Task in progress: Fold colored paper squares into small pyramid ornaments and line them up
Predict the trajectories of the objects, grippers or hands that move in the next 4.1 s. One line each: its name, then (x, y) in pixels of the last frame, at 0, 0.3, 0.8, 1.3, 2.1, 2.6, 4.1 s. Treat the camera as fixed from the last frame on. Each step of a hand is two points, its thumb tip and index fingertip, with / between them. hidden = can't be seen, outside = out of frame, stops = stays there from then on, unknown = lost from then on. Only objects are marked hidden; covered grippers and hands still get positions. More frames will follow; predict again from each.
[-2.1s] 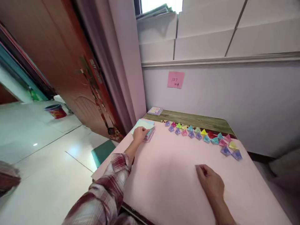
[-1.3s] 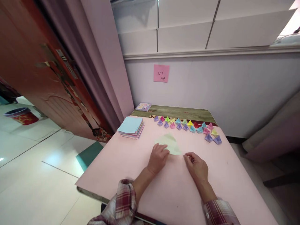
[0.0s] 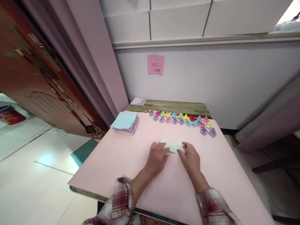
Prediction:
light green paper square: (172, 147) (172, 147) (169, 146) (170, 146) (170, 135) (164, 134) (171, 136)
left hand: (166, 155)/(170, 149) (169, 158)/(172, 154) (169, 158)/(171, 154) (169, 157)/(172, 154) (173, 137)/(171, 134) (168, 135)/(168, 133) (174, 139)/(174, 137)
right hand: (180, 150)/(183, 144) (179, 148)/(183, 143) (176, 148)/(181, 148) (176, 147)/(178, 141) (175, 139)/(180, 131) (175, 142)/(173, 134) (175, 139)/(175, 138)

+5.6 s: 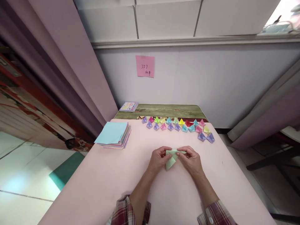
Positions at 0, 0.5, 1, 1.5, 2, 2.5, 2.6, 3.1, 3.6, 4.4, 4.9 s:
light green paper square: (172, 157) (170, 150) (176, 151) (174, 151) (173, 152) (173, 152) (173, 153) (175, 152) (172, 157) stops
left hand: (173, 156)/(173, 151) (170, 150)/(166, 152) (168, 150)/(167, 149) (173, 152)/(173, 151) (171, 151)/(172, 151) (173, 153)/(172, 151) (172, 153)/(173, 150) (170, 156)/(173, 150) (166, 158)/(170, 151) (165, 160)/(169, 160) (166, 158)/(167, 160)
right hand: (177, 153)/(178, 151) (173, 154)/(174, 146) (178, 150)/(178, 152) (175, 152)/(175, 150) (174, 152)/(174, 150) (176, 152)/(174, 150) (176, 152)/(175, 149) (176, 154)/(175, 155) (181, 157)/(176, 153) (179, 161)/(176, 160) (178, 159)/(178, 162)

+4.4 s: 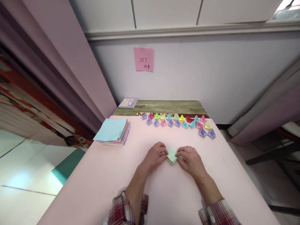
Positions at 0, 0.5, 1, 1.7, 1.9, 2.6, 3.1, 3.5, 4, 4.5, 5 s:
left hand: (165, 157)/(169, 157) (166, 155)/(167, 157) (166, 153)/(165, 154) (171, 156)/(175, 155) (172, 158)/(175, 157) (170, 162)/(175, 160) (171, 154)/(171, 153) (172, 154)/(171, 149) (173, 148)/(168, 146) (169, 149)/(164, 148) (168, 149)/(168, 147)
right hand: (180, 158)/(176, 157) (178, 156)/(178, 158) (177, 151)/(181, 157) (178, 152)/(179, 152) (177, 152)/(176, 150) (177, 152)/(173, 150) (177, 152)/(177, 148) (179, 153)/(178, 149) (177, 150)/(179, 143) (174, 156)/(172, 153) (177, 157)/(174, 155)

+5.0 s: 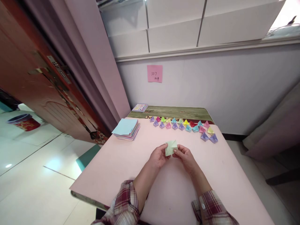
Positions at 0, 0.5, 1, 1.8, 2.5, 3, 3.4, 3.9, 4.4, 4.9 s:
left hand: (168, 144)/(168, 143) (169, 145)/(168, 144) (170, 147)/(170, 147) (169, 145)/(163, 142) (172, 147)/(168, 149) (172, 147)/(168, 149) (172, 146)/(168, 148) (175, 151)/(171, 153) (170, 146)/(166, 149) (168, 146)/(167, 145)
right hand: (174, 150)/(172, 149) (173, 154)/(172, 149) (173, 153)/(172, 149) (174, 147)/(170, 151) (172, 150)/(173, 153) (179, 144)/(175, 152) (172, 151)/(173, 154) (176, 147)/(177, 149) (172, 152)/(171, 152) (178, 146)/(177, 147)

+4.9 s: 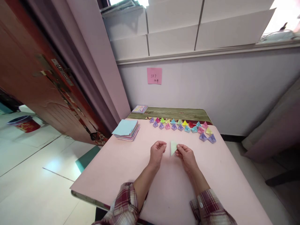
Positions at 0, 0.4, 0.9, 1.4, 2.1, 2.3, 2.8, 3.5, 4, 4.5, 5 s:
light green paper square: (173, 148) (173, 148) (173, 147) (174, 150) (171, 149) (172, 147) (172, 148) (171, 151) (170, 151) (168, 154) (168, 156)
left hand: (167, 145)/(166, 145) (171, 148)/(170, 146) (172, 146)/(170, 147) (176, 151)/(175, 150) (169, 149)/(168, 148) (170, 148)/(171, 149) (171, 147)/(170, 151) (173, 151)/(170, 152) (171, 154)/(168, 145) (170, 150)/(169, 144) (165, 153)/(169, 155)
right hand: (177, 146)/(177, 147) (177, 146)/(176, 146) (177, 146)/(176, 147) (176, 148)/(176, 151) (175, 147)/(173, 148) (176, 146)/(176, 147) (177, 145)/(175, 150) (175, 149)/(176, 151) (173, 148)/(173, 147) (170, 156)/(169, 151) (172, 158)/(171, 157)

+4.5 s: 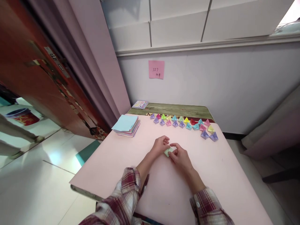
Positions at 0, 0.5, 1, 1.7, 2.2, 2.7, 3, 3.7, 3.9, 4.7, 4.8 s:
left hand: (171, 147)/(170, 141) (166, 150)/(169, 152) (166, 152)/(168, 153) (164, 149)/(166, 145) (164, 149)/(165, 149) (166, 153)/(166, 150) (168, 148)/(168, 149) (164, 150)/(165, 152) stops
right hand: (170, 153)/(169, 148) (172, 155)/(171, 154) (172, 154)/(172, 154) (172, 150)/(174, 153) (172, 149)/(174, 152) (172, 151)/(173, 152) (172, 148)/(172, 149) (172, 152)/(171, 146) (173, 152)/(170, 151) stops

